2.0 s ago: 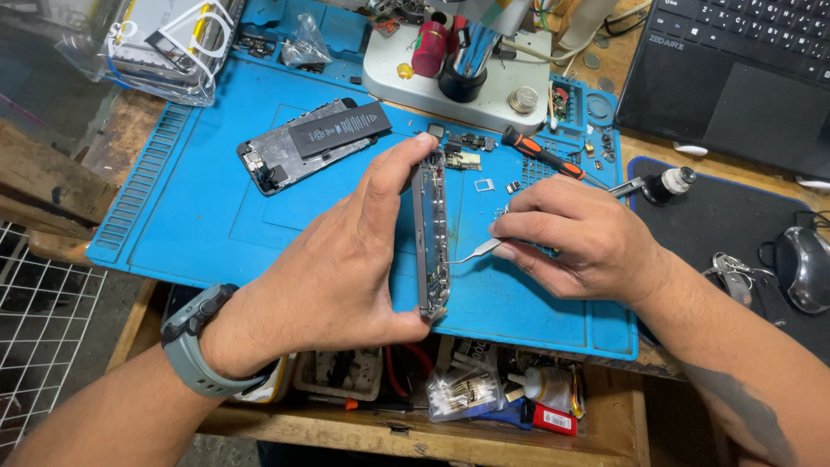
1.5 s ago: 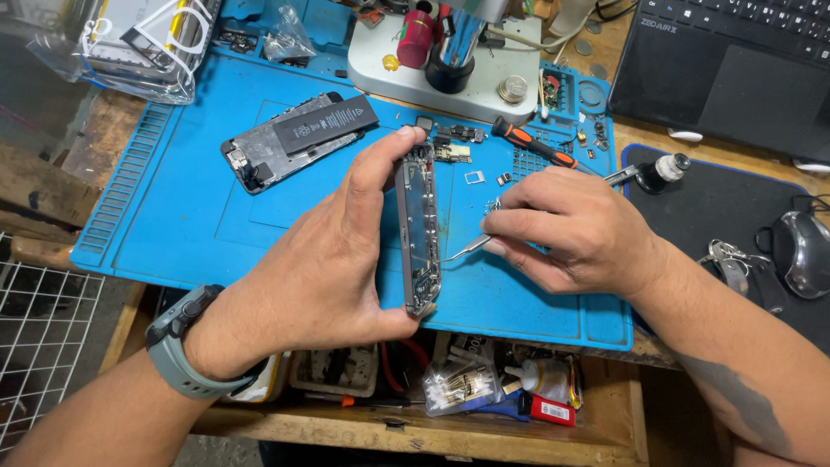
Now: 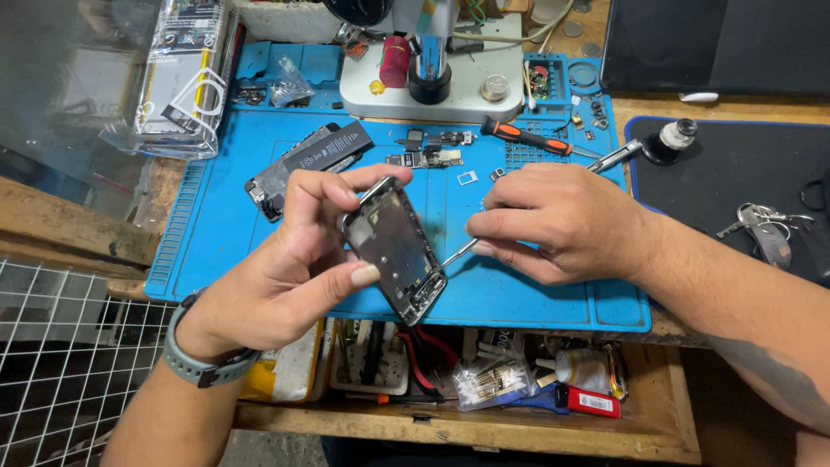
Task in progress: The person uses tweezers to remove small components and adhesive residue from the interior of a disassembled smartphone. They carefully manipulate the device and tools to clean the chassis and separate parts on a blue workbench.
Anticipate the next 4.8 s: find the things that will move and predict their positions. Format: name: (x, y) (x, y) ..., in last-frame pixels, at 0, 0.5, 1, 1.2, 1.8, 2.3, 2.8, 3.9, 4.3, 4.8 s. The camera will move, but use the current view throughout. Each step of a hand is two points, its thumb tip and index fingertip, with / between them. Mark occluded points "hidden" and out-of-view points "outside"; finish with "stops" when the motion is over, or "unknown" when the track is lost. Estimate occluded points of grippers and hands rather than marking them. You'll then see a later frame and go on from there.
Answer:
curved metal tweezers: (466, 248) (497, 201) (505, 221) (503, 224) (499, 219) (499, 219) (493, 225) (487, 231) (494, 199) (505, 297)
left hand: (368, 271)/(357, 209) (378, 290)/(373, 177) (411, 290)/(399, 217) (414, 286)/(399, 212) (412, 293)/(395, 220) (409, 290)/(394, 219) (408, 292)/(400, 214) (407, 290)/(399, 215) (408, 292)/(393, 220) (394, 279)/(378, 208)
right hand: (484, 253)/(474, 233) (518, 203)/(524, 185) (520, 229)/(514, 206) (519, 231)/(511, 205) (514, 224)/(510, 201) (515, 220)/(515, 198) (505, 229)/(501, 206) (498, 232)/(496, 214) (508, 203)/(502, 186) (513, 286)/(475, 265)

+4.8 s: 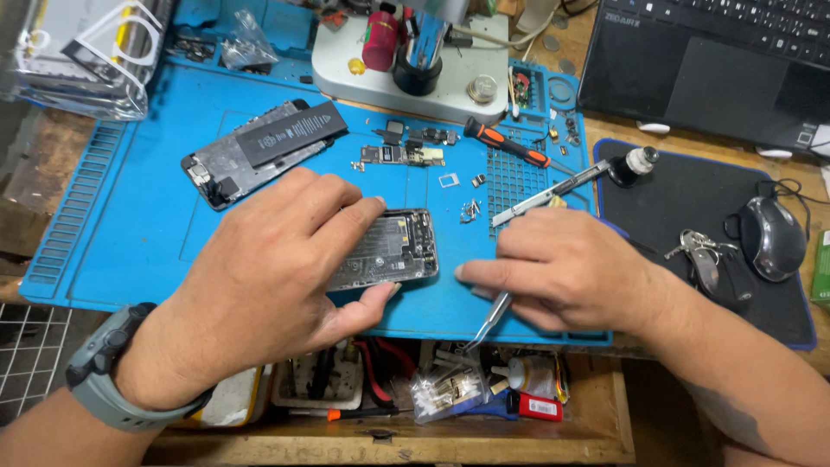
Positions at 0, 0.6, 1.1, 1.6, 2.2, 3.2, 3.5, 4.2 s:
open smartphone chassis: (379, 252) (396, 266) (398, 270) (397, 269) (396, 271) stops
curved metal tweezers: (497, 310) (512, 214) (496, 212) (492, 222) (483, 223) (482, 224) (482, 222) (572, 159)
left hand: (386, 291)/(376, 206) (397, 308)/(394, 215) (400, 309)/(400, 220) (399, 311)/(395, 223) (403, 314)/(394, 227) (402, 319)/(396, 233) (399, 318)/(394, 233) (401, 313)/(393, 225)
right hand: (503, 297)/(468, 274) (515, 224)/(523, 197) (518, 220)/(512, 195) (509, 227)/(511, 208) (505, 227)/(501, 207) (499, 231)/(495, 212) (499, 229)/(497, 212) (575, 195)/(579, 158)

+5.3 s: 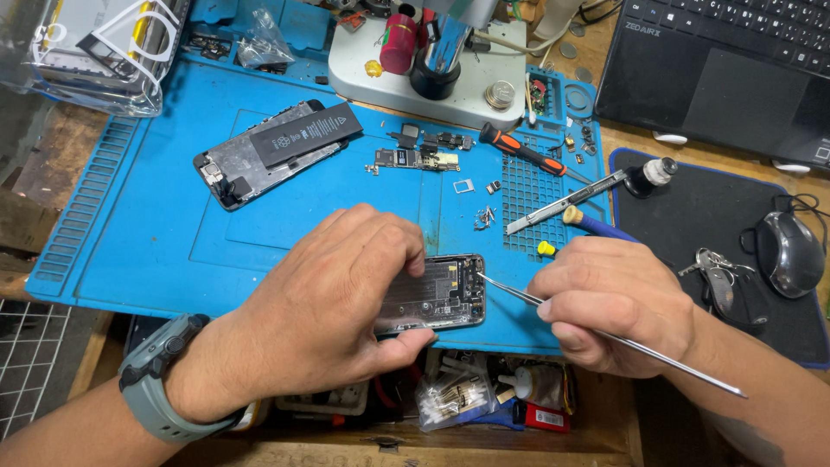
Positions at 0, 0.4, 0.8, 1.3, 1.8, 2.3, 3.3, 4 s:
curved metal tweezers: (597, 332) (596, 342) (590, 359) (577, 361) (583, 313) (600, 294) (614, 276) (594, 298)
left hand: (421, 339)/(413, 269) (421, 341)/(415, 270) (421, 340)/(411, 268) (421, 338)/(408, 266) (412, 370)/(400, 248) (404, 328)/(386, 266) (419, 357)/(410, 254) (434, 353)/(430, 270)
right hand: (548, 319)/(552, 297) (537, 333)/(541, 308) (524, 341)/(532, 314) (523, 352)/(529, 321) (532, 303)/(535, 283) (550, 285)/(549, 265) (570, 275)/(542, 262) (546, 299)/(525, 283)

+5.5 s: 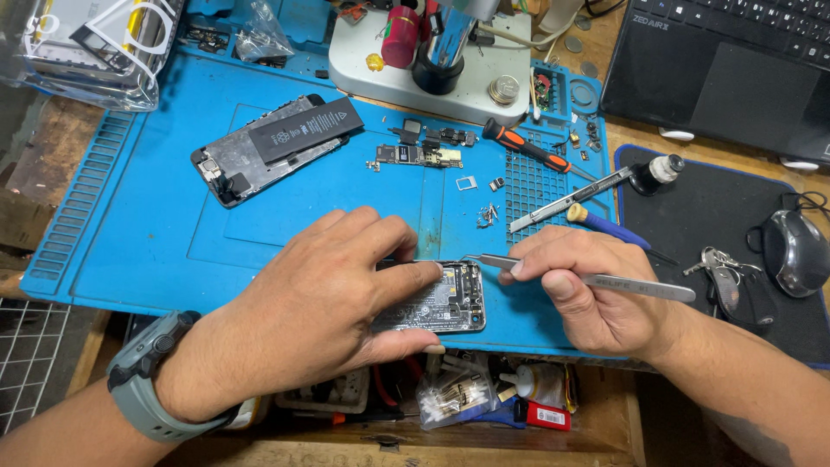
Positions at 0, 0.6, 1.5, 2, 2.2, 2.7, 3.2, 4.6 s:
curved metal tweezers: (590, 280) (579, 293) (586, 279) (575, 294) (574, 293) (580, 301) (581, 274) (551, 195)
left hand: (432, 351)/(433, 277) (428, 351)/(424, 275) (429, 354)/(425, 275) (427, 354)/(418, 282) (427, 354)/(407, 278) (426, 354)/(401, 278) (428, 356)/(420, 278) (434, 347)/(437, 276)
right hand: (545, 279)/(521, 269) (529, 296)/(509, 281) (549, 286)/(520, 271) (546, 314)/(515, 288) (542, 312)/(513, 286) (531, 318)/(510, 296) (539, 280)/(521, 278) (566, 220)/(552, 185)

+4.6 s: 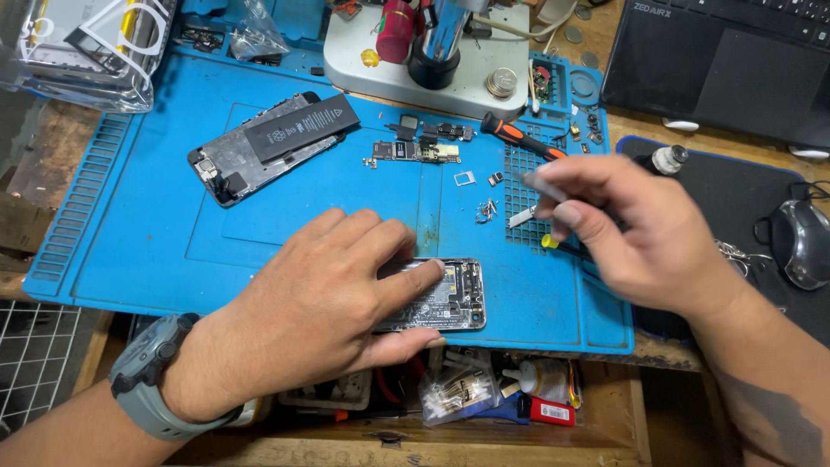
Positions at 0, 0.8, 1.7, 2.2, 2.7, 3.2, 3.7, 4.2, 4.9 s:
curved metal tweezers: (550, 189) (542, 236) (491, 247) (491, 247) (494, 247) (494, 254) (522, 244) (506, 255) (502, 256)
right hand: (565, 215)/(550, 179) (540, 258)/(509, 242) (524, 256)/(507, 239) (529, 251)/(508, 236) (527, 253)/(512, 239) (533, 260)/(510, 246) (533, 269)/(511, 251) (527, 262)/(524, 246) (518, 263)/(517, 247)

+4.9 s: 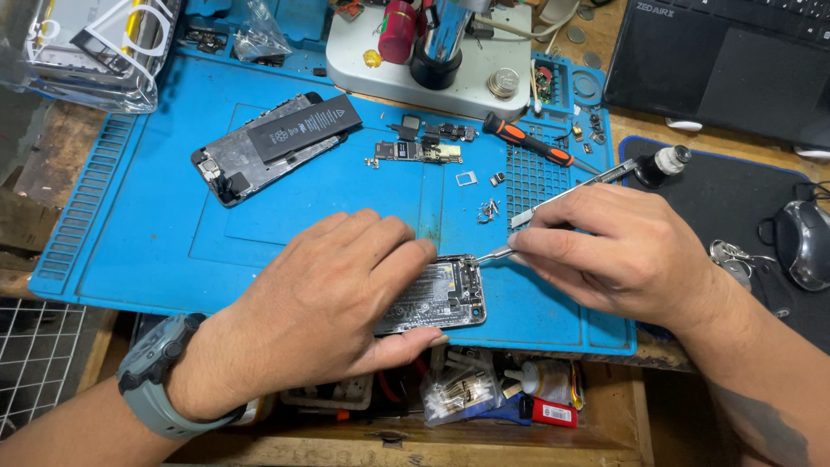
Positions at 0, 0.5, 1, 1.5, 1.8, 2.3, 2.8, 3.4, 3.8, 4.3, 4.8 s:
open smartphone chassis: (425, 297) (425, 296) (424, 292) (424, 296) (426, 294) (425, 295) (426, 298) (431, 295) (431, 290) (441, 281) (441, 284)
curved metal tweezers: (503, 252) (482, 250) (480, 245) (483, 251) (489, 249) (498, 246) (497, 241) (496, 242) (495, 236) (497, 228) (504, 236)
left hand: (435, 340)/(426, 255) (431, 338)/(401, 266) (431, 336)/(398, 267) (431, 339)/(416, 272) (432, 338)/(416, 274) (432, 341)/(417, 274) (434, 339)/(426, 269) (433, 335)/(424, 267) (431, 332)/(425, 260) stops
right hand: (520, 259)/(519, 242) (501, 259)/(501, 238) (504, 256)/(500, 234) (509, 261)/(501, 243) (505, 259)/(507, 239) (511, 254)/(520, 234) (508, 249)/(517, 229) (509, 248)/(518, 227) (506, 246)/(511, 224) (512, 238)/(517, 217) (513, 244)/(522, 225)

